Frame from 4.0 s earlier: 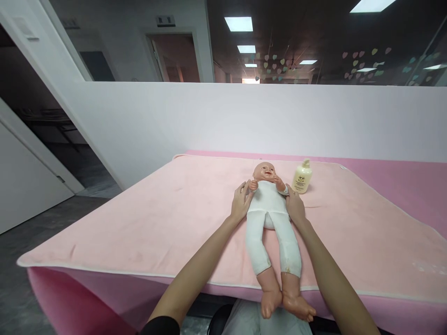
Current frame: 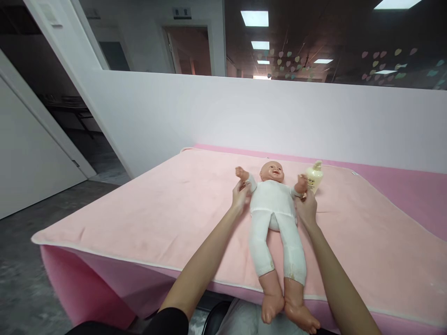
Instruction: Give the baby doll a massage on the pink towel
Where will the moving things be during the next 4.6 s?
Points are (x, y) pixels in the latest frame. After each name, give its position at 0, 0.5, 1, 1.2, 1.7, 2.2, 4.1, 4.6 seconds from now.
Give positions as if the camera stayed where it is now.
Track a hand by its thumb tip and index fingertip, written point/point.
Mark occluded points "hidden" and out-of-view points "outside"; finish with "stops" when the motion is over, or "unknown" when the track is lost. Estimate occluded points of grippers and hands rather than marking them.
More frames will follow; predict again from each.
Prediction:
right hand: (297, 197)/(299, 189) (305, 198)/(311, 193) unknown

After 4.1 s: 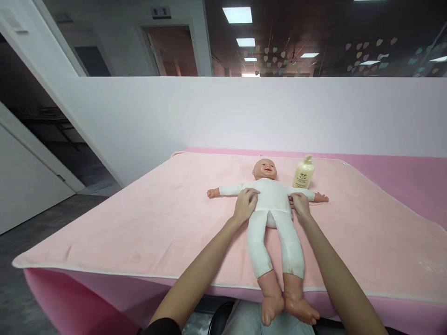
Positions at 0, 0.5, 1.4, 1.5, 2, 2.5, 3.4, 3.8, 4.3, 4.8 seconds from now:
left hand: (256, 197)/(261, 195) (249, 194)/(250, 194) (246, 193)/(248, 190) (246, 193)/(249, 191) (247, 194)/(249, 190) (247, 194)/(249, 190) (240, 188)/(238, 187) (239, 184)/(238, 179) (251, 187)/(250, 182) (250, 183)/(251, 189)

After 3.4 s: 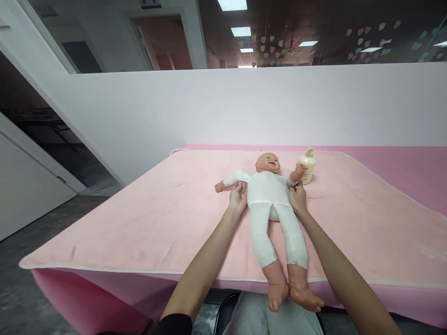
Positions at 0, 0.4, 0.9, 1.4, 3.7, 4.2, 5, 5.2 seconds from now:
left hand: (241, 183)/(239, 182) (241, 179)/(239, 175) (252, 182)/(251, 177) (251, 178)/(252, 184) (251, 182)/(252, 179) (252, 177)/(251, 185) unknown

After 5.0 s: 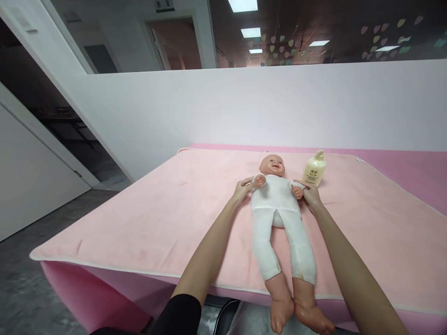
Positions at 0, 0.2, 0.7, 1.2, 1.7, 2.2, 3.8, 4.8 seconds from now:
right hand: (299, 189)/(294, 182) (295, 187)/(291, 183) (294, 188)/(292, 186) (296, 188)/(291, 180) (291, 183)/(293, 189) (297, 189)/(293, 184) unknown

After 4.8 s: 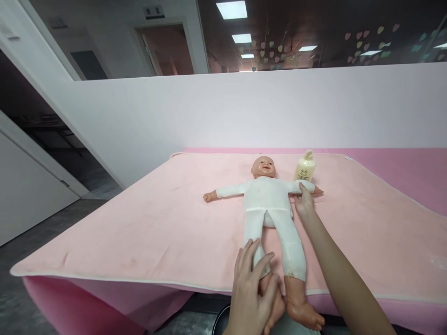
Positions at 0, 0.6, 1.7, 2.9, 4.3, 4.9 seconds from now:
left hand: (273, 281)/(276, 257) (249, 286)/(256, 286) (252, 232)/(260, 220) (253, 215)/(258, 206) (274, 258)/(286, 241) (263, 243)/(273, 240)
right hand: (299, 184)/(303, 183) (294, 185)/(301, 179) (287, 189)/(286, 183) (287, 193)/(280, 184) (289, 185)/(290, 185) (288, 186)/(290, 184)

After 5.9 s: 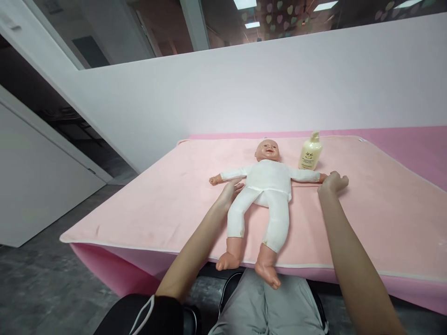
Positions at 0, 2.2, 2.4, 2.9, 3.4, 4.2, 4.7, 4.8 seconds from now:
left hand: (242, 180)/(244, 180) (242, 168)/(237, 158) (253, 174)/(253, 160) (247, 169)/(244, 162) (253, 175)/(252, 164) (246, 169)/(245, 168) (253, 178)/(255, 166) (253, 177)/(253, 165)
right hand: (331, 173)/(339, 168) (282, 262)/(276, 237) (278, 217)/(271, 197) (271, 261)/(268, 236) (277, 229)/(272, 207) (282, 264)/(282, 241) (277, 207)/(274, 187) (279, 220)/(275, 199)

